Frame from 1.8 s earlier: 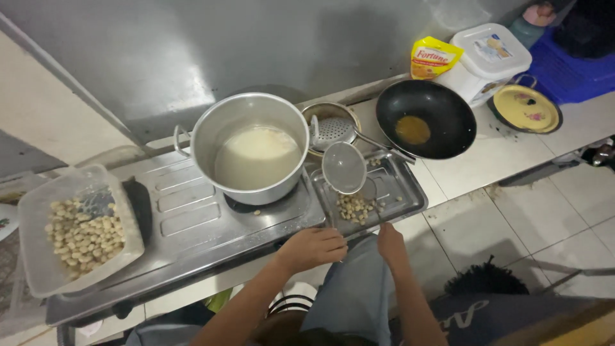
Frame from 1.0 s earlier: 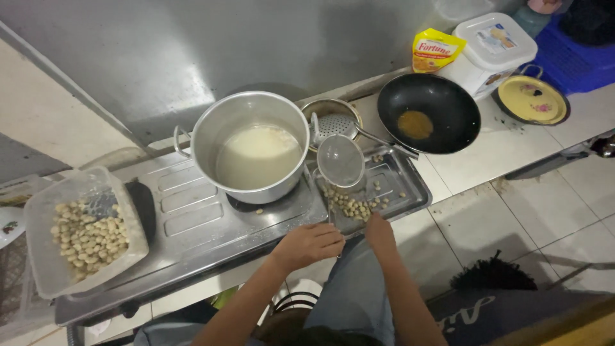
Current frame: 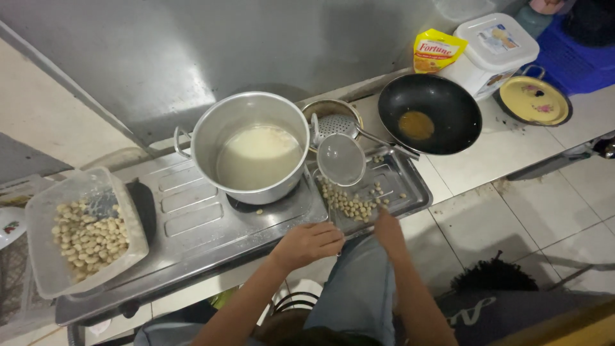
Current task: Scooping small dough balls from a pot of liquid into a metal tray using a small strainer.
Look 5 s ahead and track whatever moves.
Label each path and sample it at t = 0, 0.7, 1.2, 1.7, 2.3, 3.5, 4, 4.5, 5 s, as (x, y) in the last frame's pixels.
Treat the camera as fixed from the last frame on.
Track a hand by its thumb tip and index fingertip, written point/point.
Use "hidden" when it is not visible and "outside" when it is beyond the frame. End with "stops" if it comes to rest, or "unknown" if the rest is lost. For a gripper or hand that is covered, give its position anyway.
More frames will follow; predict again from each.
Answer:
large round mesh strainer: (341, 161) (339, 159) (336, 155) (343, 159) (342, 158) (339, 160) (336, 158) (351, 144) (226, 162)
small long-handled mesh strainer: (358, 181) (396, 184) (375, 187) (373, 192) (369, 199) (349, 204) (349, 184) (384, 157) (343, 92)
left hand: (336, 247)/(341, 242) (334, 249)/(338, 242) (333, 247)/(339, 243) (336, 249)/(342, 244) (338, 251)/(342, 244) (336, 248)/(340, 243) (334, 246)/(339, 242) (340, 248)/(345, 246) (220, 204)/(237, 205)
right hand: (380, 214)/(380, 215) (404, 227)/(409, 226) (393, 232)/(395, 227) (393, 229)/(395, 227) (385, 237)/(387, 237) (371, 246)/(375, 246) (374, 234)/(379, 221) (405, 214)/(410, 206) (377, 177)/(375, 169)

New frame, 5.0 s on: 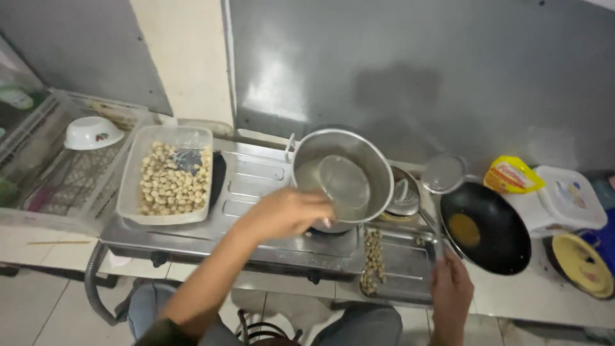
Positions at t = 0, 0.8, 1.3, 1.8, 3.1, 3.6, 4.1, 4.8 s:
large round mesh strainer: (343, 184) (330, 186) (324, 183) (329, 178) (336, 181) (315, 182) (316, 182) (323, 180)
small long-handled mesh strainer: (444, 175) (417, 189) (412, 192) (409, 188) (405, 188) (355, 161) (342, 164) (340, 168)
left hand: (318, 213)/(333, 221) (349, 180)/(351, 175) (335, 178)/(336, 173) (330, 183)/(333, 183) (339, 220)/(345, 214) (353, 242)/(348, 235) (351, 209)/(339, 220) (313, 184)/(308, 206)
right hand: (442, 259)/(441, 251) (432, 271)/(431, 259) (428, 271)/(429, 261) (425, 269)/(426, 258) (421, 274)/(422, 260) (390, 220)/(390, 204) (368, 184)/(371, 183) (362, 186)/(365, 185)

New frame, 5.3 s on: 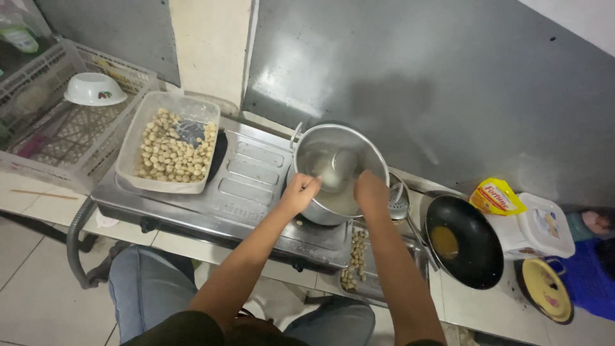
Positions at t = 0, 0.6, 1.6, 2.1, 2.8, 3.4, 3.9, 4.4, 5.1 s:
small long-handled mesh strainer: (345, 162) (338, 170) (336, 164) (330, 156) (350, 157) (346, 161) (337, 176) (336, 173) (339, 163)
right hand: (360, 182)/(365, 181) (357, 191)/(358, 189) (361, 185)/(363, 183) (361, 185)/(364, 181) (364, 191)/(367, 193) (357, 194)/(359, 194) (355, 190)/(356, 190) (360, 188)/(360, 185) (354, 184)/(354, 185)

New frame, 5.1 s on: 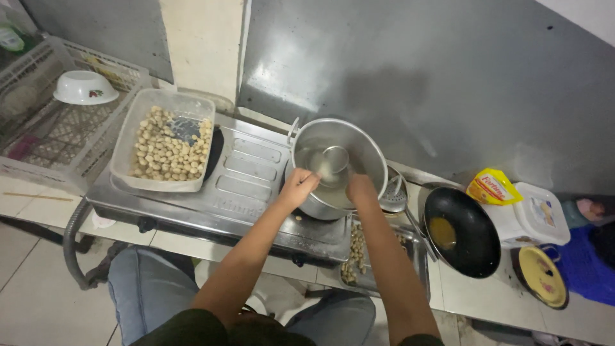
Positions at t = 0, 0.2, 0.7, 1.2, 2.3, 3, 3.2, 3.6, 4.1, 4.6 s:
small long-handled mesh strainer: (334, 160) (328, 165) (334, 173) (333, 171) (335, 170) (335, 168) (337, 173) (332, 168) (323, 163) (331, 167)

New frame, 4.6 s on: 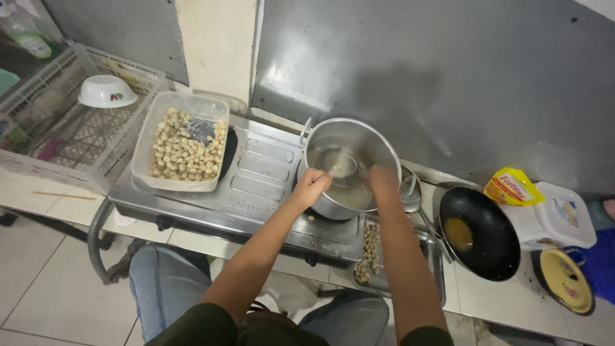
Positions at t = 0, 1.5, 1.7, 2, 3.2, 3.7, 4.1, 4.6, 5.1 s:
small long-handled mesh strainer: (343, 166) (359, 151) (355, 163) (357, 150) (343, 163) (356, 156) (356, 159) (354, 169) (339, 162)
right hand: (364, 182)/(372, 180) (386, 181)/(388, 182) (374, 186)/(377, 187) (378, 183)/(380, 185) (369, 190)/(372, 190) (372, 189)/(374, 189) (369, 190)/(372, 190) stops

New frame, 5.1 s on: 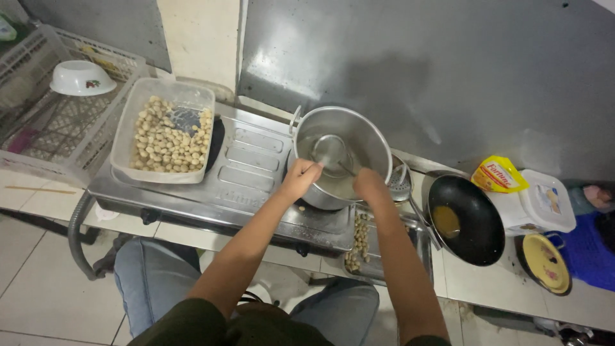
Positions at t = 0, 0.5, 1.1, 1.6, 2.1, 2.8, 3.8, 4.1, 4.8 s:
small long-handled mesh strainer: (330, 150) (343, 138) (344, 154) (333, 147) (348, 149) (351, 154) (347, 148) stops

